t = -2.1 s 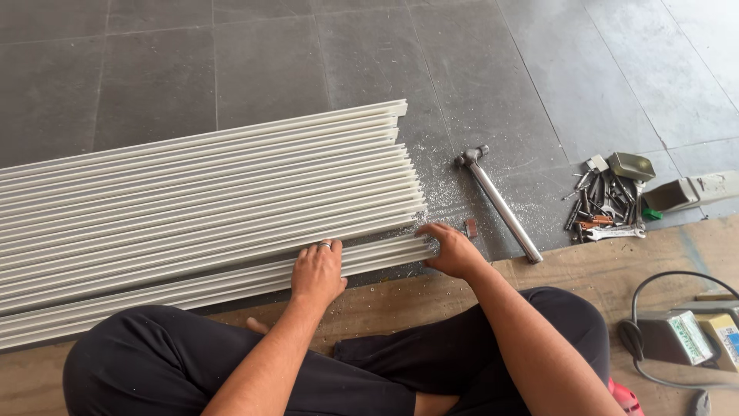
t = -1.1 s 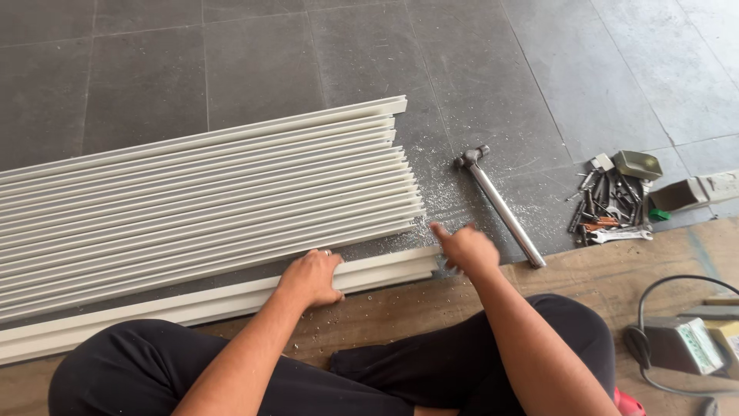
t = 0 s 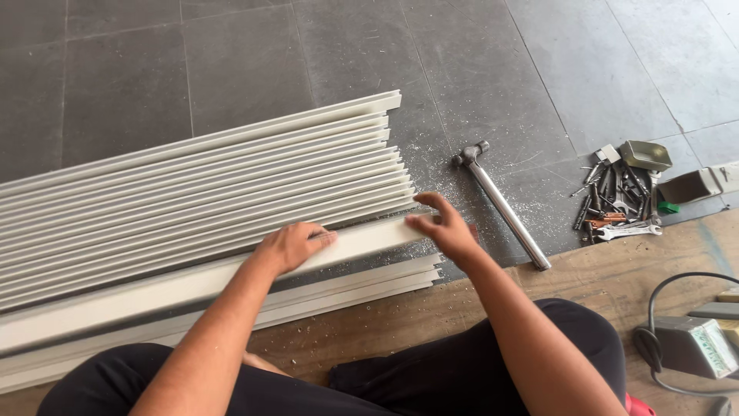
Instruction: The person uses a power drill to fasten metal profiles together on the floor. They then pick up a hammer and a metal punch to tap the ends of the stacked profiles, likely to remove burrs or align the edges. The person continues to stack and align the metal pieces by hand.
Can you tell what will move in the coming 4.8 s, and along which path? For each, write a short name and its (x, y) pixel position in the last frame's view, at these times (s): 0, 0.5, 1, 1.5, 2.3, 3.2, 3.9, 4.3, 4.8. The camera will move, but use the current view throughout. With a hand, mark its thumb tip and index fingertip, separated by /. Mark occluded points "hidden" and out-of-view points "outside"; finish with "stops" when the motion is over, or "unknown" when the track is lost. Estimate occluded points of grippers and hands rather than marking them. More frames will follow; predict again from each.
pair of long white metal profiles: (214, 280) (219, 287) (219, 292) (212, 305) (214, 286) (220, 286) stops
left hand: (335, 239)/(327, 241) (344, 245)/(334, 249) (341, 256)/(332, 249) (341, 258)/(330, 255) (336, 246)/(336, 239) (329, 225)/(320, 216) (322, 226)/(313, 216) (316, 204)/(302, 177) (323, 214)/(309, 184)
right hand: (407, 221)/(418, 200) (410, 244)/(410, 226) (415, 240)/(413, 232) (417, 285)/(404, 250) (414, 213)/(418, 199) (411, 202)/(424, 187) (413, 174)/(429, 165) (397, 187)/(410, 162) (394, 195)/(398, 172)

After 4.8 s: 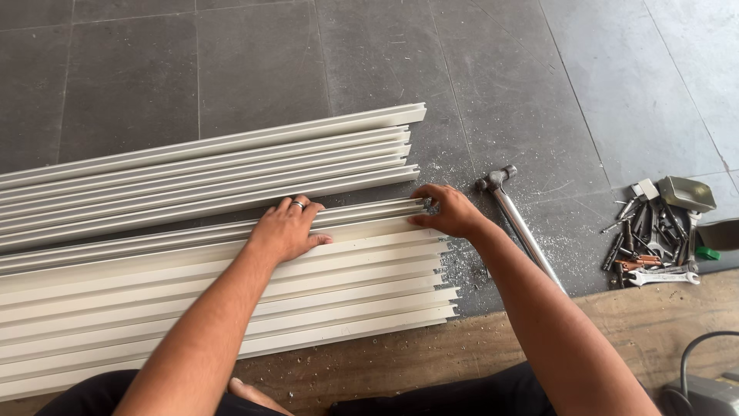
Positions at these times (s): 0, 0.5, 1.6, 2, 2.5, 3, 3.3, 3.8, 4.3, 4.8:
long white metal profile: hidden hidden hidden hidden (208, 215) (218, 217) (220, 227) (225, 226) hidden hidden
long white metal profile: hidden hidden hidden hidden hidden (208, 195) (208, 195) (219, 212) stops
left hand: (332, 240)/(319, 206) (322, 242)/(323, 199) (349, 201)/(333, 205) (347, 236)/(337, 208) (346, 247)/(328, 219) (332, 218)/(323, 195) (328, 213)/(326, 208) (320, 197)/(314, 186) (337, 203)/(325, 192) (317, 184)/(314, 177)
right hand: (409, 223)/(414, 197) (410, 228)/(406, 187) (409, 216)/(390, 188) (410, 238)/(395, 200) (412, 189)/(421, 165) (425, 176)/(432, 178) (410, 173)/(427, 161) (405, 182)/(415, 179) (410, 154)/(419, 147) (423, 153)/(432, 157)

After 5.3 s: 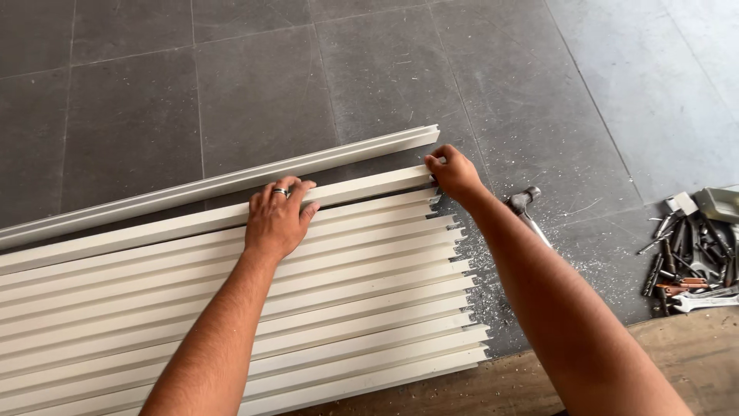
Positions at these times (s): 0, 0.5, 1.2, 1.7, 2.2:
long white metal profile: (219, 185) (227, 196) (238, 198) (238, 200) (223, 217)
left hand: (318, 204)/(310, 185) (316, 183)/(298, 159) (327, 188)/(310, 180) (304, 185)/(291, 176) (420, 369)/(415, 311)
right hand: (426, 161)/(432, 162) (430, 135)/(430, 129) (435, 142)/(441, 148) (475, 164)/(478, 158) (502, 294)/(506, 273)

